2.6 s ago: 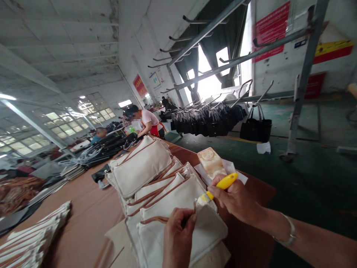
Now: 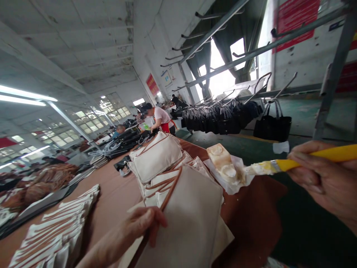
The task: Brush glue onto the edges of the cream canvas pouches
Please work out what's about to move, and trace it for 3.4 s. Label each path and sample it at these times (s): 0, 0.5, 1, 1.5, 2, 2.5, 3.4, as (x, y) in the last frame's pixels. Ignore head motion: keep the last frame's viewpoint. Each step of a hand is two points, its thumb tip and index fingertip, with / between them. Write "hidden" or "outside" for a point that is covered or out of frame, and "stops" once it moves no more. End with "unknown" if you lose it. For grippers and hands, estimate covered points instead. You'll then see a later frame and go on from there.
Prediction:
yellow-handled glue brush: (304, 160) (248, 180) (219, 187) (217, 189) (217, 194) (233, 193) (231, 207)
cream canvas pouch with brown trim: (187, 222) (197, 237) (199, 238) (203, 239) (204, 242) (207, 247) (201, 256)
left hand: (155, 210)/(165, 229) (193, 203)/(191, 206) (198, 212)/(199, 214) (203, 216)/(202, 216) (205, 219)/(203, 223) (208, 237)/(212, 234) (211, 245)/(216, 244)
right hand: (288, 157)/(287, 162) (242, 175)/(244, 183) (212, 184)/(216, 190) (210, 187)/(213, 192) (211, 193)/(215, 198) (226, 192)/(228, 198) (224, 212)/(229, 216)

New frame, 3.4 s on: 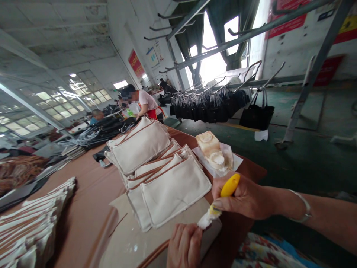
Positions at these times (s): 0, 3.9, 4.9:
yellow-handled glue brush: (221, 200) hidden (224, 153)
cream canvas pouch with brown trim: hidden (182, 189) (184, 201)
left hand: (198, 237)/(203, 235) (180, 170)/(179, 169) (177, 193)/(178, 195)

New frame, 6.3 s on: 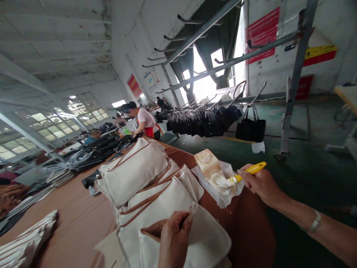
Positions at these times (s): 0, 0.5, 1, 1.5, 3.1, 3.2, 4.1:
yellow-handled glue brush: (245, 173) (215, 197) (221, 189) (225, 218) (279, 172) (267, 178) (198, 209)
cream canvas pouch with brown trim: (187, 240) (186, 245) (185, 252) outside hidden hidden hidden
cream canvas pouch with brown trim: (159, 207) (159, 207) (159, 207) (159, 207) (159, 207) outside outside
left hand: (191, 215)/(194, 219) (193, 219)/(195, 223) (196, 233)/(199, 233) (205, 264)/(209, 259) unknown
right hand: (239, 171)/(241, 177) (209, 193)/(213, 198) (214, 188)/(216, 192) (216, 214)/(223, 217) (273, 163)/(283, 180) (258, 171)/(264, 185) (193, 200)/(198, 204)

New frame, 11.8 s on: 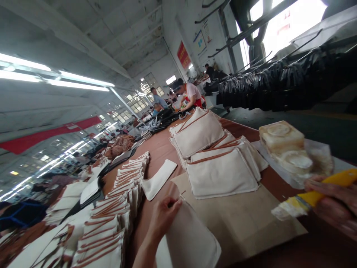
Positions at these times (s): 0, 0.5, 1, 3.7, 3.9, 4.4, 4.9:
yellow-handled glue brush: hidden (286, 188) (279, 188) (335, 167) (336, 164) (296, 178) (291, 180)
cream canvas pouch with brown trim: (189, 240) (231, 227) (236, 230) hidden hidden hidden hidden
cream canvas pouch with brown trim: (221, 174) (221, 174) (221, 174) (226, 202) (230, 205) (236, 219) (241, 223)
left hand: (181, 200)/(177, 210) (231, 206)/(228, 210) (236, 211)/(234, 216) (219, 177)/(217, 180) (220, 178)/(218, 184) (240, 202)/(240, 203) (247, 208)/(249, 211)

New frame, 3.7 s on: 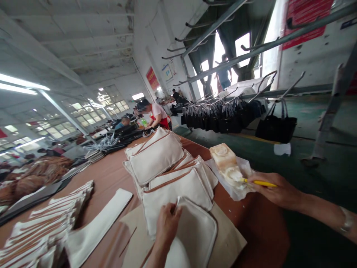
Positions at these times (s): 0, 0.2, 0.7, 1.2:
yellow-handled glue brush: (254, 182) (254, 179) (231, 200) (227, 203)
cream canvas pouch with brown trim: (187, 237) (190, 241) (192, 263) (196, 267)
left hand: (179, 206)/(178, 210) (180, 208)/(178, 215) (196, 235)/(196, 238) (202, 242)/(203, 246)
right hand: (251, 184)/(246, 184) (250, 179)/(248, 180) (224, 195)/(226, 202) (220, 200)/(224, 206)

